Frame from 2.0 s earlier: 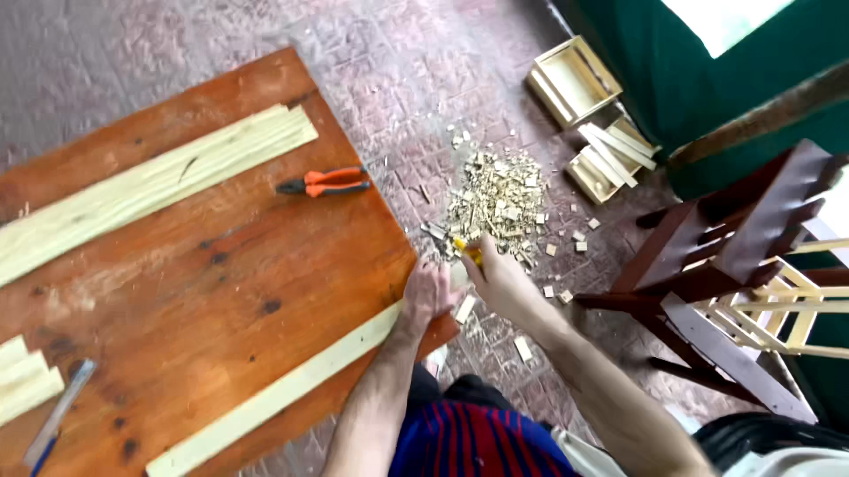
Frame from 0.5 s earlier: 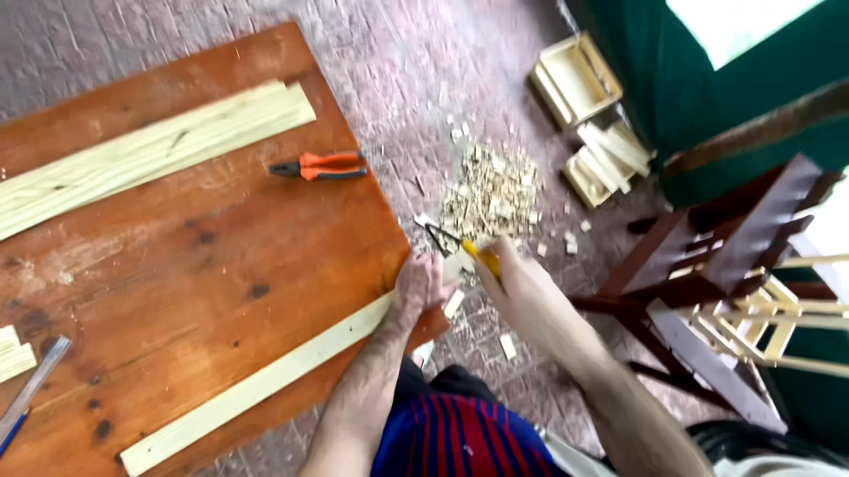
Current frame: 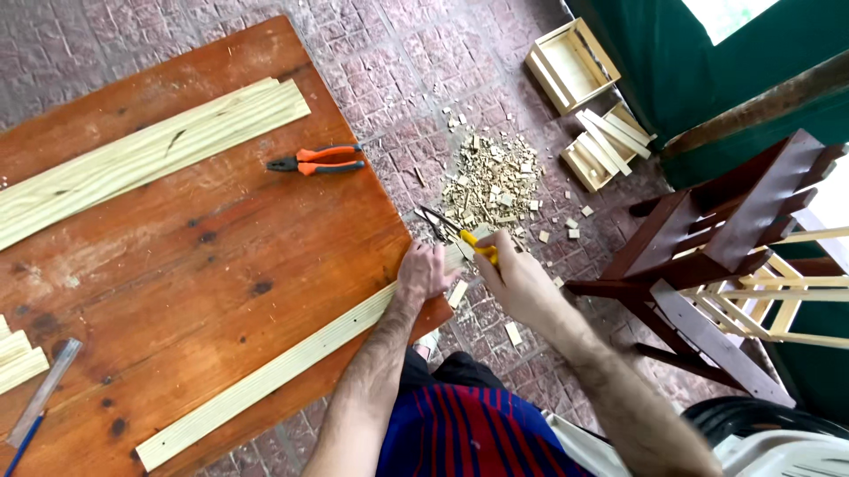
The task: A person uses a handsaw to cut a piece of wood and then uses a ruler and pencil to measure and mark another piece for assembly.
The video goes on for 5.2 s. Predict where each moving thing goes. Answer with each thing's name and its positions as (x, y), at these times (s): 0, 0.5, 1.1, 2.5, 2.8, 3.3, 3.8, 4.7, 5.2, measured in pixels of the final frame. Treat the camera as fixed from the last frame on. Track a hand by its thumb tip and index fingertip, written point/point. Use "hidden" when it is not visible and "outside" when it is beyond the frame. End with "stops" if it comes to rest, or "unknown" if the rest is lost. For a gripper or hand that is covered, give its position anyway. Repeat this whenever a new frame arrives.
yellow-handled hacksaw: (460, 233) (459, 226) (455, 224) (482, 277) (490, 286) (489, 281) (496, 283) (468, 222) (458, 220)
long pine slat with small dark knots: (308, 351) (309, 354) (308, 352) (315, 347) (321, 338) (338, 334) (343, 316) (326, 337) (326, 341)
right hand: (472, 265)/(478, 248) (469, 254)/(474, 242) (459, 252)/(464, 238) (514, 332)/(517, 346) (528, 337)/(526, 363) (527, 336)/(522, 358) (532, 338)/(525, 363) (480, 244)/(475, 241) (473, 242)/(469, 235)

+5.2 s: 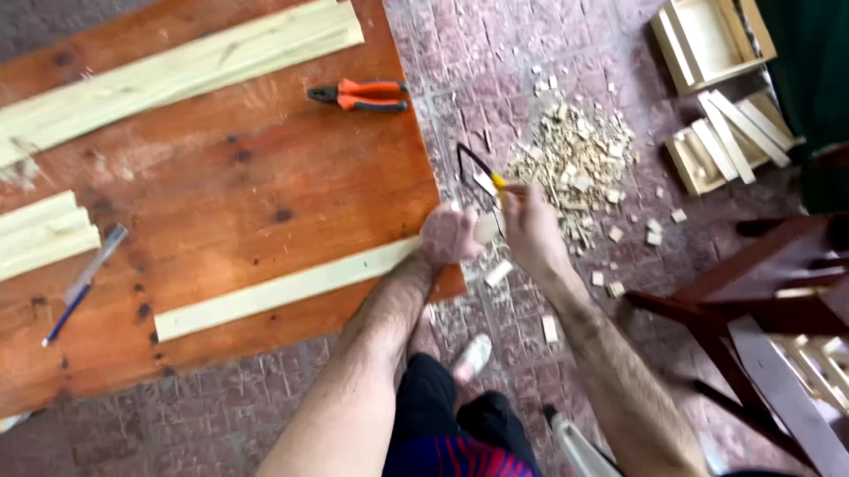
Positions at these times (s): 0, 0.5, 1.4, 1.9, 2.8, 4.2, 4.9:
yellow-handled hacksaw: (488, 172) (487, 180) (495, 194) (500, 184) (506, 198) (498, 196) (502, 204)
right hand: (499, 202)/(498, 194) (488, 201)/(493, 196) (507, 241)/(505, 222) (536, 204)/(527, 197) (534, 245)/(525, 229) (486, 151)/(492, 174) (474, 143)/(490, 164)

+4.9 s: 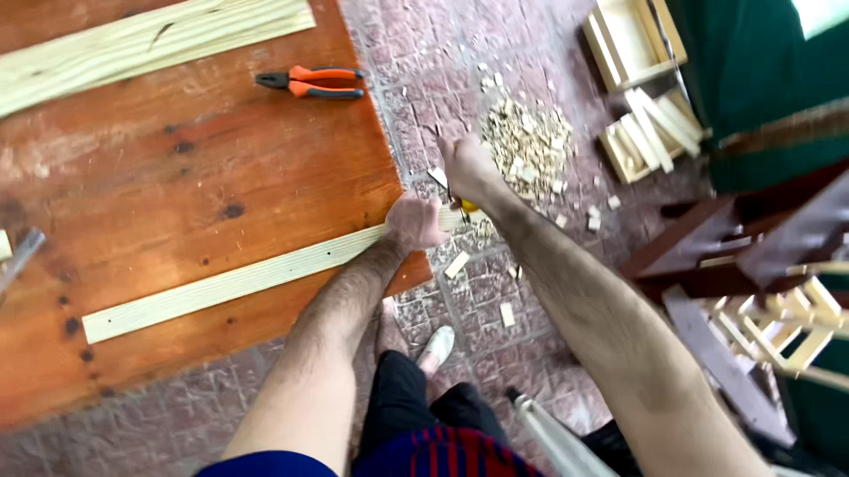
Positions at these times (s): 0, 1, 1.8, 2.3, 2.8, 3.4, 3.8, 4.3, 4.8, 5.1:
yellow-handled hacksaw: (464, 201) (465, 204) (468, 187) (458, 178) (471, 201) (481, 185) (567, 174) (600, 206) (597, 215) (566, 217)
left hand: (455, 235)/(431, 215) (442, 229)/(429, 219) (456, 239)/(433, 220) (454, 233)/(433, 216) (453, 237)/(430, 218) (450, 242)/(428, 219) (448, 233)/(440, 199) (441, 216)/(433, 207) stops
right hand: (437, 142)/(452, 163) (449, 149)/(461, 159) (489, 206)/(488, 203) (481, 191)/(473, 186) (515, 253)/(499, 241) (511, 263)/(505, 241) (598, 277)/(598, 258) (632, 299)/(622, 282) (622, 303)/(613, 285) (595, 301)/(585, 287)

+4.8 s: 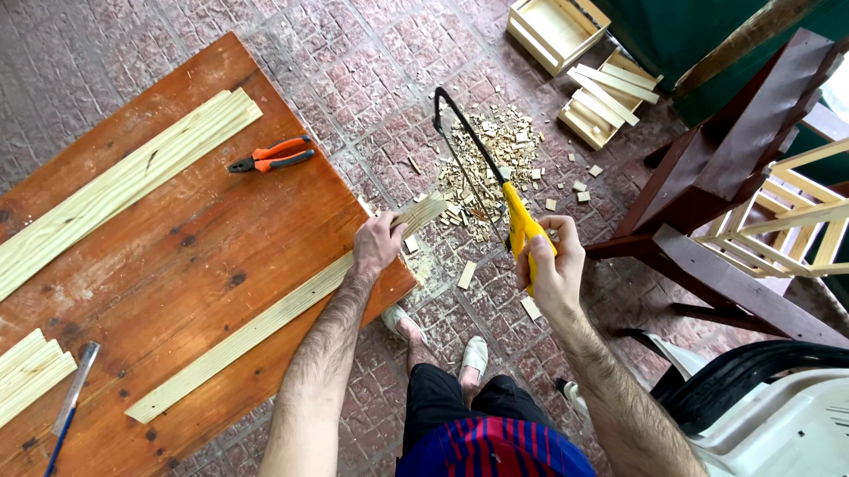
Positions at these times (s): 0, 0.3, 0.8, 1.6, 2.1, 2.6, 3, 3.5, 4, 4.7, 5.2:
yellow-handled hacksaw: (496, 175) (475, 186) (424, 200) (428, 230) (430, 232) (400, 199) (412, 223) (416, 214) (380, 188) (361, 174) (410, 228)
long pine slat with small dark knots: (289, 307) (294, 305) (294, 302) (299, 300) (306, 295) (305, 298) (304, 303) (297, 305) (288, 313) (279, 319) (273, 321)
left hand: (406, 226)/(399, 219) (407, 229)/(397, 219) (415, 244)/(389, 230) (411, 245)/(392, 222) (410, 247)/(399, 217) (412, 249)/(394, 228) (413, 245)/(392, 225) stops
right hand: (541, 237)/(535, 226) (521, 244)/(516, 237) (472, 258)/(466, 247) (470, 290)/(467, 292) (473, 301)/(467, 308) (440, 255)/(438, 265) (454, 284)/(455, 295) (468, 281)/(471, 303) (428, 223)/(428, 244) (394, 197)/(395, 215) (437, 238)/(442, 260)

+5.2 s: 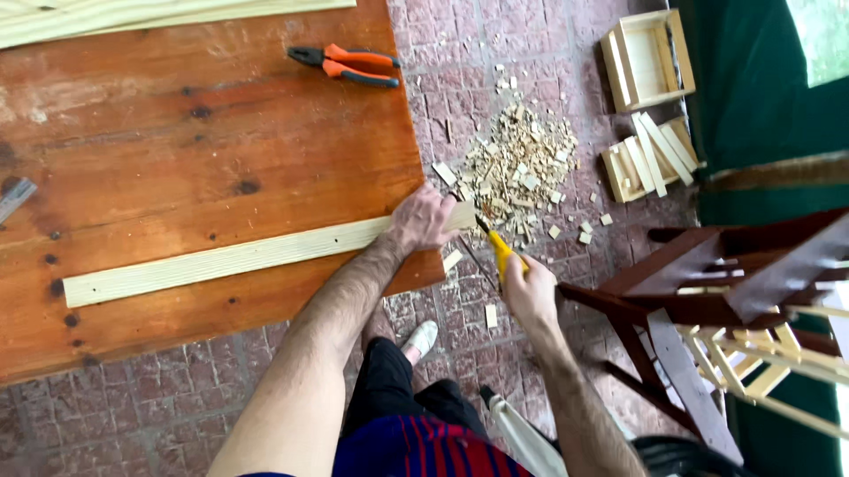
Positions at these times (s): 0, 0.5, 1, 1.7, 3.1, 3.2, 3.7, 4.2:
yellow-handled hacksaw: (491, 238) (533, 217) (527, 189) (317, 142) (301, 120) stops
long pine slat with small dark knots: (272, 253) (272, 257) (275, 256) (273, 239) (273, 229) (268, 229) (275, 224) (267, 214)
left hand: (459, 236)/(444, 207) (461, 238)/(456, 204) (353, 257)/(339, 220) (266, 261)/(256, 227) (210, 262)/(201, 229) (210, 259)/(199, 227) (223, 255)/(212, 221) (127, 251)/(43, 245)
right hand: (506, 257)/(499, 282) (548, 279)/(541, 295) (527, 267)/(538, 282) (373, 243)/(394, 226) (345, 230)/(333, 200) (326, 241)/(309, 210) (373, 253)/(370, 218) (439, 213)/(479, 182)

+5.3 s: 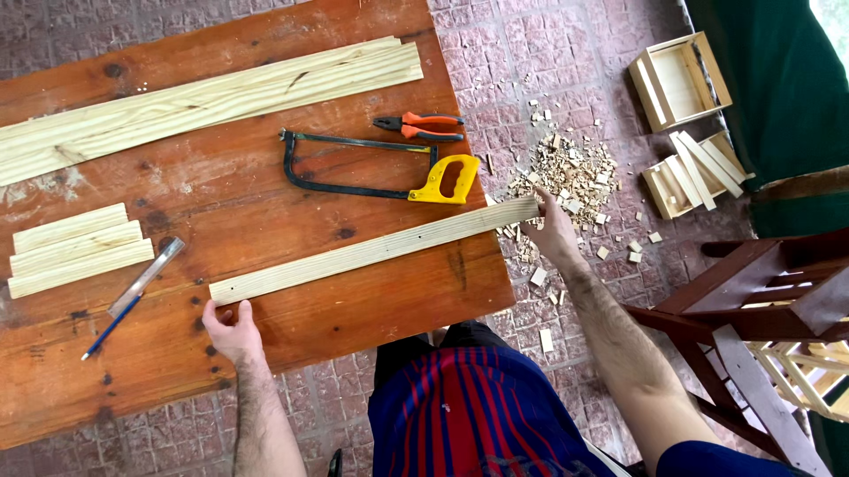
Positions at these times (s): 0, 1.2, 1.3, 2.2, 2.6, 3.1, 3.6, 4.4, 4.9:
long pine slat with small dark knots: (377, 249) (395, 246) (396, 244) (394, 245) (397, 243) (368, 231) (390, 245) stops
clear plastic ruler: (146, 276) (146, 276) (146, 276) (146, 276) (146, 276) (146, 276) (160, 276) (232, 246) (298, 260)
left hand: (245, 302)/(210, 301) (396, 268)/(378, 240) (398, 261)/(381, 235) (347, 273)/(326, 252) (291, 295)/(264, 272) (177, 323)/(150, 306) (138, 333)/(97, 326) (195, 285)/(162, 266) (241, 275)/(235, 265)
right hand: (519, 229)/(535, 190) (433, 252)/(429, 220) (435, 251)/(432, 220) (404, 257)/(398, 229) (373, 269)/(358, 240) (260, 286)/(249, 257) (172, 264)/(150, 238) (252, 239)/(247, 225) (328, 258)/(336, 235)

